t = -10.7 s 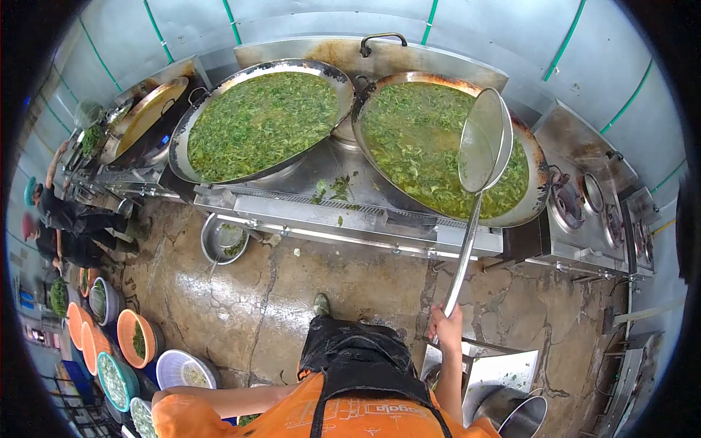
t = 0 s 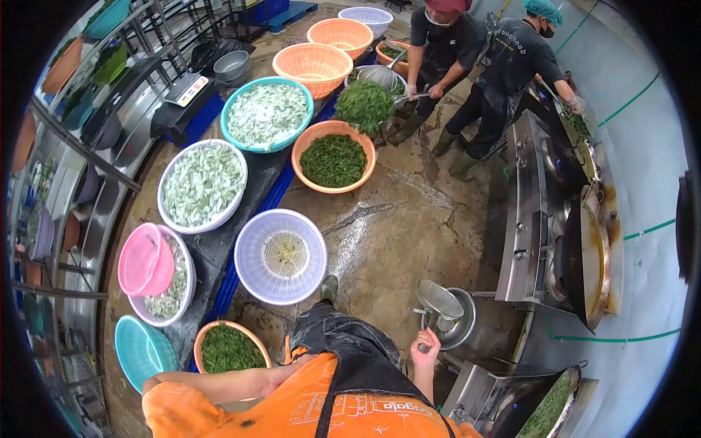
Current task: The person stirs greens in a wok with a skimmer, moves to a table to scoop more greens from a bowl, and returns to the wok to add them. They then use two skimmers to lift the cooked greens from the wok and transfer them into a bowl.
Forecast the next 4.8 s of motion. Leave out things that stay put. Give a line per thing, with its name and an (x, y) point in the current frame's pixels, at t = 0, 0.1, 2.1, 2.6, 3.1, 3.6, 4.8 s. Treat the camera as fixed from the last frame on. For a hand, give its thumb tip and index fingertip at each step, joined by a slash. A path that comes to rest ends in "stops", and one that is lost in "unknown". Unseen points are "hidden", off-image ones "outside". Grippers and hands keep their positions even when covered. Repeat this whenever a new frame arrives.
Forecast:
long-handled metal mesh skimmer: (438, 300) (440, 292) (438, 186) (441, 178) (459, 151) (459, 162) (449, 124)
right hand: (431, 329)/(433, 337) (433, 316)/(435, 325) (436, 205)/(433, 210) (444, 198)/(441, 199) (451, 155)/(445, 154) (453, 181)/(448, 180) (453, 125)/(449, 125)

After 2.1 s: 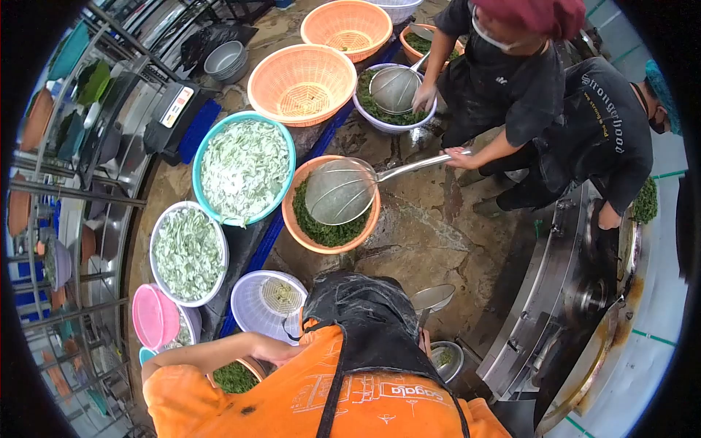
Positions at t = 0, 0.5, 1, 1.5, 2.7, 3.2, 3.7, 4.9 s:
long-handled metal mesh skimmer: (432, 300) (438, 290) (473, 255) (479, 238) (477, 192) (433, 263) (386, 319) outside
long-handled metal mesh skimmer: (396, 87) (396, 87) (396, 87) (396, 87) (409, 78) (436, 72) hidden outside
left hand: (304, 354)/(312, 360) (358, 225)/(357, 236) (348, 211)/(351, 216) (421, 113)/(422, 116) (439, 44)/(436, 45) (461, 81)/(462, 83) (466, 170)/(461, 170) outside
right hand: (420, 327)/(415, 330) (431, 322)/(426, 325) (461, 264)/(453, 262) (458, 281)/(452, 278) (483, 191)/(477, 189) (388, 243)/(382, 242) (364, 267)/(365, 261) outside

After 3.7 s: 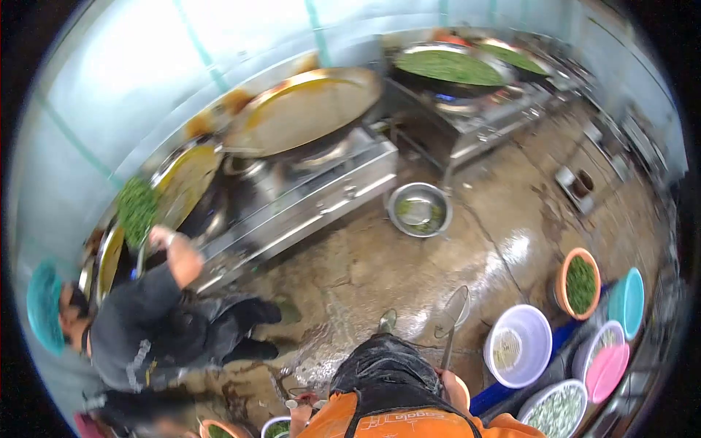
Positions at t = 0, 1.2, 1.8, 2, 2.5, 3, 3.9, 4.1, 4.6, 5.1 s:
long-handled metal mesh skimmer: (451, 315) (567, 171) (594, 122) (588, 106) (565, 56) (507, 43) (492, 50) (492, 49) (487, 45) (476, 55)
long-handled metal mesh skimmer: hidden (548, 177) (580, 128) (581, 112) (529, 55) (453, 66) (441, 63) (448, 60) (473, 65) (475, 73)
batch of fried leafy greens: (449, 67) (449, 67) (449, 67) (449, 67) (449, 67) (449, 67) (456, 67) (455, 61) (449, 47) (455, 77)
left hand: (306, 394)/(309, 395) (577, 189)/(573, 179) (577, 150)/(578, 150) (583, 140)/(583, 143) (572, 109)/(569, 109) (544, 112)/(540, 113) (527, 96)/(522, 98) (523, 93)/(518, 95) (524, 88)/(521, 89) (528, 94)/(525, 94)
right hand: (440, 369)/(436, 374) (580, 229)/(581, 230) (596, 173)/(595, 170) (596, 156)/(594, 155) (588, 117)/(587, 118) (542, 77)/(542, 80) (531, 84)/(527, 84) (531, 89)/(526, 88) (530, 100)/(527, 97) (536, 110)/(535, 108)

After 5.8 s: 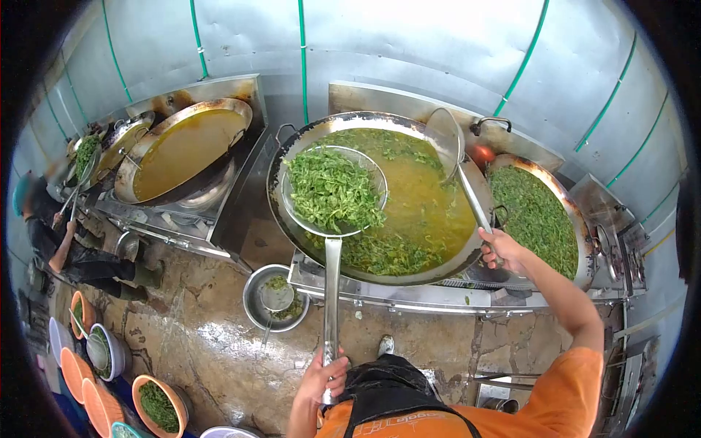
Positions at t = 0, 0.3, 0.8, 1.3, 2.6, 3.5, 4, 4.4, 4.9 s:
long-handled metal mesh skimmer: (447, 153) (418, 158) (383, 154) (361, 164) (436, 89) (471, 169) (448, 232) (424, 214) (449, 200)
long-handled metal mesh skimmer: (334, 206) (323, 204) (318, 205) (302, 216) (328, 215) (329, 214) (326, 207) (330, 207) (340, 215)
batch of fried leafy greens: (332, 191) (321, 193) (318, 195) (315, 191) (333, 192) (332, 184) (325, 181) (322, 180) (329, 186)
right hand: (480, 229)/(484, 238) (458, 216)/(456, 231) (432, 205)/(426, 210) (411, 213)/(406, 216) (457, 281)/(458, 266) (490, 307)/(493, 303) (501, 306)/(494, 317) (453, 308)/(450, 304) (443, 311)/(441, 304)

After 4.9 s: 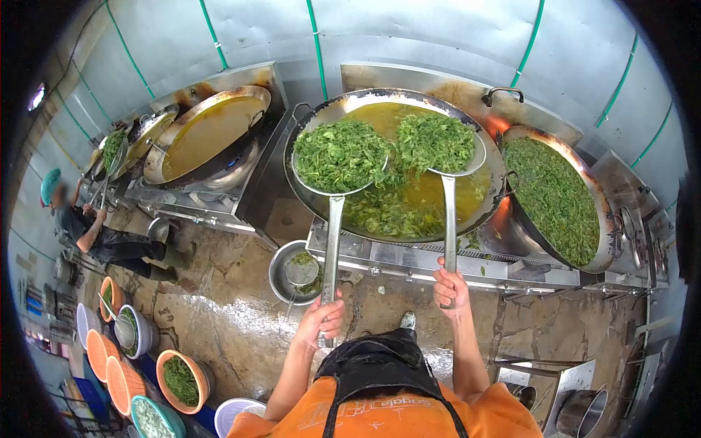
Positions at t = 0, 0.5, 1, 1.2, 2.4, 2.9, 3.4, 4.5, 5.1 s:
long-handled metal mesh skimmer: (446, 157) (455, 102) (351, 177) (346, 161) (383, 168) (392, 134) (380, 111) (355, 158) (340, 158)
long-handled metal mesh skimmer: (340, 172) (344, 180) (337, 209) (335, 205) (335, 176) (335, 173) (332, 175) (331, 191) (330, 196)
batch of fried leafy greens: (341, 155) (346, 163) (330, 180) (330, 192) (331, 155) (332, 154) (329, 157) (318, 177) (315, 185)
left hand: (337, 303)/(339, 294) (328, 312)/(330, 304) (338, 321)/(339, 311) (351, 323)/(352, 311) (369, 320)/(366, 311) (370, 320)/(367, 310) (365, 319)/(363, 309) (343, 323)/(344, 313) (353, 322)/(353, 312)
right hand: (445, 269)/(443, 262) (444, 278)/(448, 264) (410, 324)/(418, 306) (415, 308)/(423, 291) (439, 228)/(432, 230) (427, 176)/(425, 179) (419, 160)/(417, 161) (407, 305)/(417, 272) (380, 320)/(392, 279)

